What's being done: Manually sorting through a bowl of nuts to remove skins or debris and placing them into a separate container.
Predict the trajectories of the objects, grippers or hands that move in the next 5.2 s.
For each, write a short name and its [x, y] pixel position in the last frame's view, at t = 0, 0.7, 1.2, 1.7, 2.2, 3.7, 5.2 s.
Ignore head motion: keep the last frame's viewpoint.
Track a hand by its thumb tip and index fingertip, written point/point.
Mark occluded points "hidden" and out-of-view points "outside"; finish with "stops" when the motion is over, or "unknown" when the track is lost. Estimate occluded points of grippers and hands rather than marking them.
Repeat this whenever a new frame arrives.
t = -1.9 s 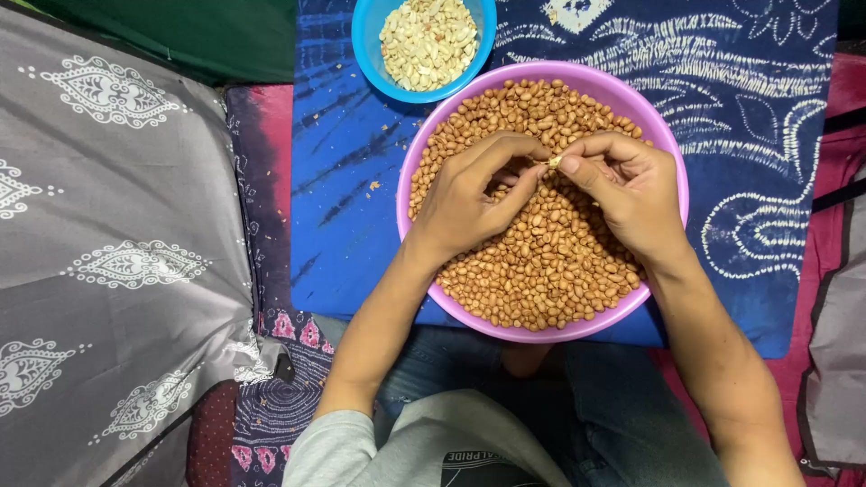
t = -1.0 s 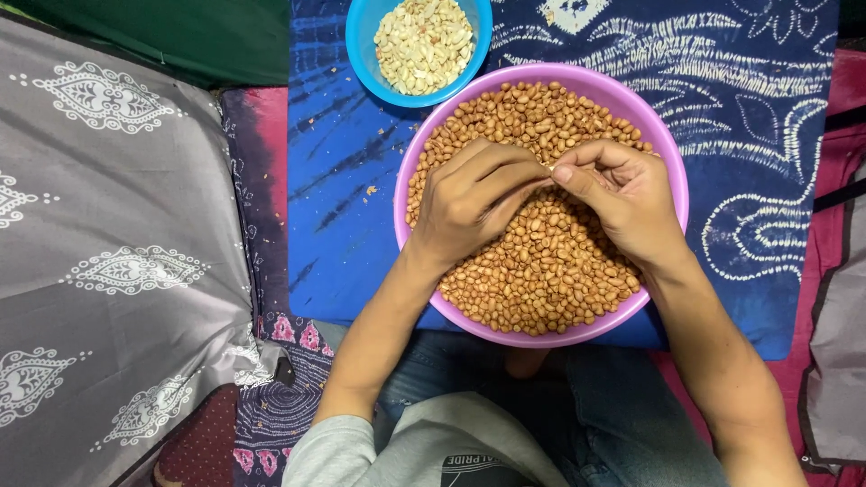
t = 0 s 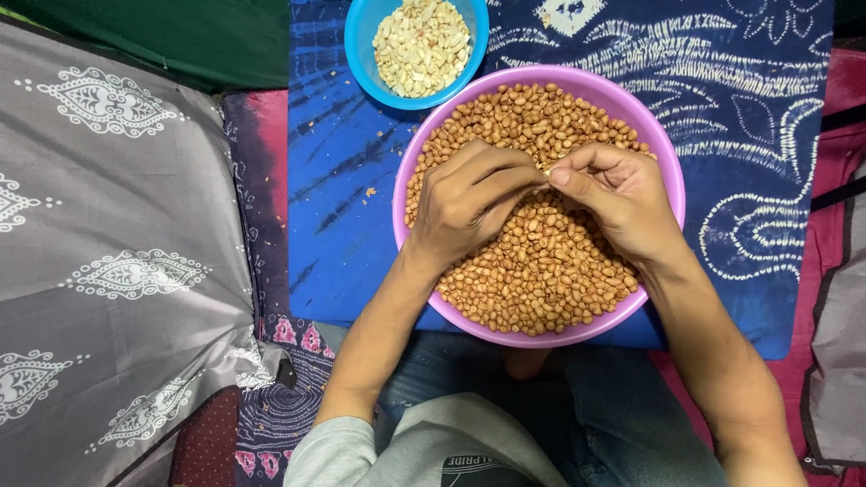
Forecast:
peanut: [547, 173] [547, 174] [547, 173] [518, 161] [522, 162] [525, 167] hidden
left hand: [534, 179]/[542, 178] [536, 183]/[539, 176] [538, 186]/[540, 183] [497, 159]/[508, 152] [509, 174]/[514, 159] [485, 172]/[501, 185] [421, 128]/[434, 119]
right hand: [554, 177]/[549, 177] [558, 178]/[551, 176] [561, 168]/[552, 185] [532, 173]/[529, 164] [530, 165]/[527, 159] [532, 173]/[532, 162] [491, 94]/[457, 92]

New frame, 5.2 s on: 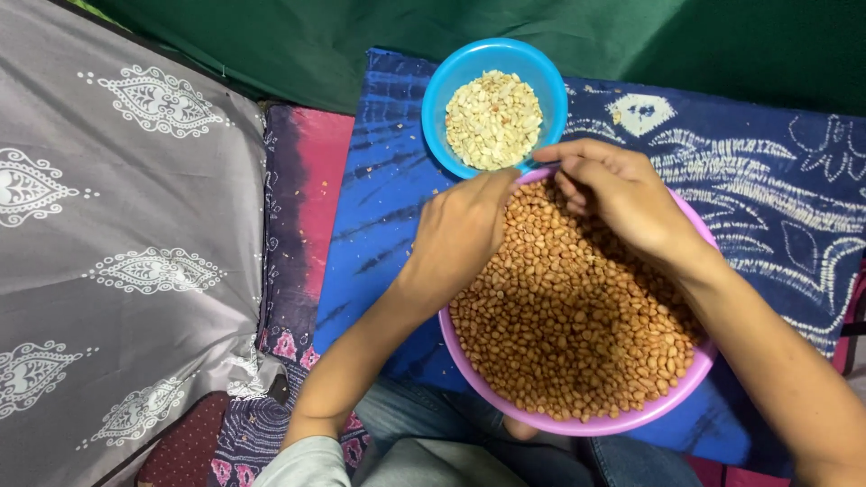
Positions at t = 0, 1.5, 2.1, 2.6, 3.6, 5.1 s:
peanut: hidden [617, 213] [607, 221] [618, 232] [614, 234] [610, 237]
left hand: [507, 183]/[516, 177] [611, 213]/[617, 201] [607, 223]/[608, 210] [616, 234]/[627, 224] [616, 240]/[616, 235] [618, 245]/[609, 232]
right hand: [572, 166]/[537, 157] [614, 214]/[621, 209] [610, 223]/[610, 219] [624, 228]/[622, 215] [620, 236]/[633, 196] [615, 236]/[631, 197]

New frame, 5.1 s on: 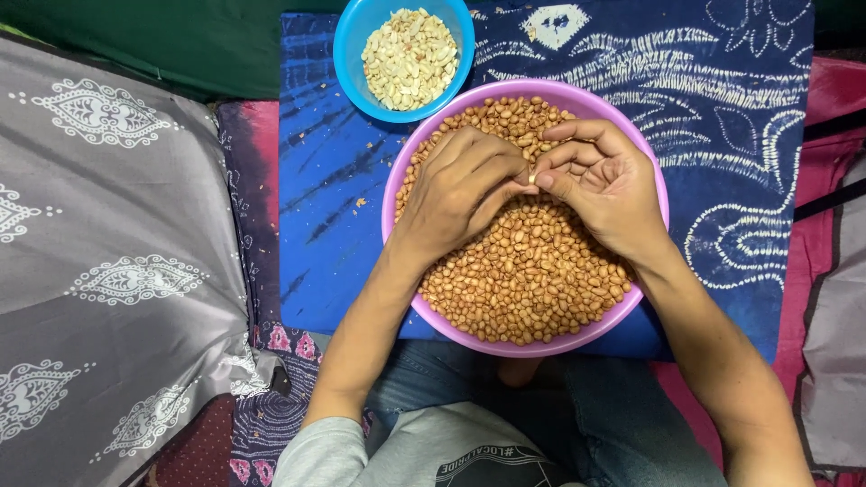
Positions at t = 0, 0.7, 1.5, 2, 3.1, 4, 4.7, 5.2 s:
right hand: [543, 175]/[552, 131] [555, 169]/[561, 130] [543, 185]/[576, 135] [541, 192]/[577, 146] [539, 184]/[566, 156] [544, 181]/[552, 165] [548, 190]/[553, 176] [546, 204]/[551, 187]

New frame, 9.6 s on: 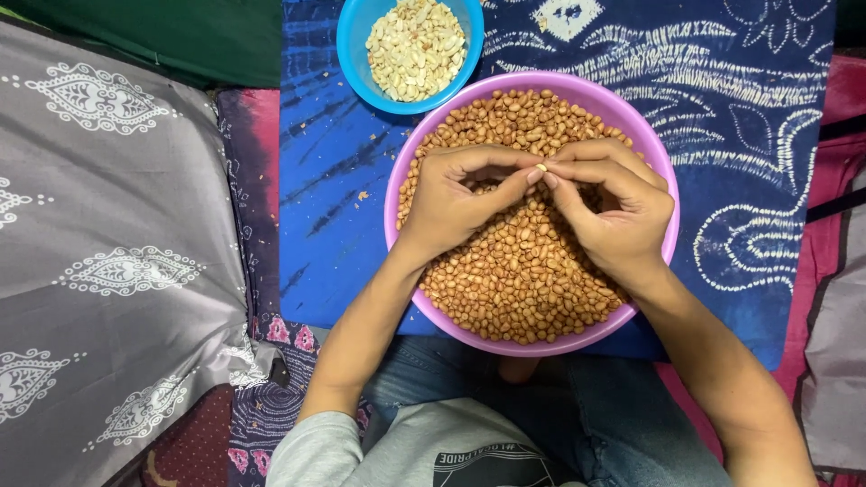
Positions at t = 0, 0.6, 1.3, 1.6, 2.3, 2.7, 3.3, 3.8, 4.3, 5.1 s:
peanut: [541, 166] [542, 171] [537, 174] [539, 172] [534, 178] [531, 190] [486, 166] hidden hidden hidden
left hand: [531, 179]/[540, 162] [531, 184]/[539, 166] [524, 186]/[532, 173] [524, 185]/[532, 169] [515, 170]/[510, 192] [515, 187]/[500, 197] [474, 184]/[461, 184] [417, 151]/[433, 141] [426, 187]/[438, 128] [507, 250]/[469, 166]
right hand: [547, 174]/[550, 173] [544, 176]/[551, 174] [541, 180]/[548, 175] [544, 180]/[551, 171] [548, 178]/[544, 173] [534, 201]/[538, 184] [490, 176]/[481, 159] [435, 95]/[418, 90] [524, 210]/[501, 190] [557, 192]/[540, 155]

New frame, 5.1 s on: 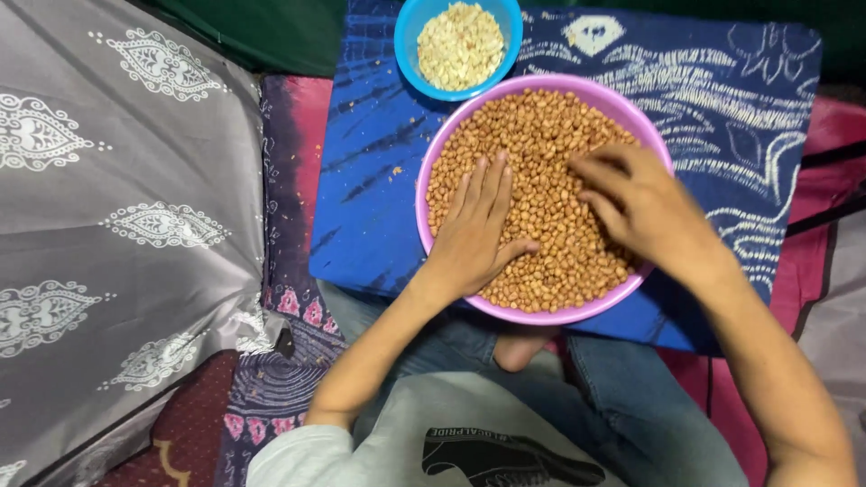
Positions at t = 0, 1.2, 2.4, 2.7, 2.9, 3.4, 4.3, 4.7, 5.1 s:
peanut: hidden hidden [565, 167] [570, 169] [575, 162] [564, 167] [564, 165] [548, 158] [553, 166]
left hand: [537, 246]/[510, 168] [531, 171]/[553, 141] [564, 165]/[577, 127] [565, 171]/[579, 150] [564, 171]/[576, 159] [563, 167]/[575, 146] [558, 168]/[564, 160] [543, 163]/[550, 153] [556, 177]/[557, 154]
right hand: [586, 197]/[574, 164] [598, 171]/[583, 146] [564, 177]/[563, 169] [566, 176]/[567, 172] [571, 169]/[568, 171] [566, 179]/[566, 171] [572, 165]/[560, 173] [555, 172]/[560, 154] [556, 177]/[563, 162]

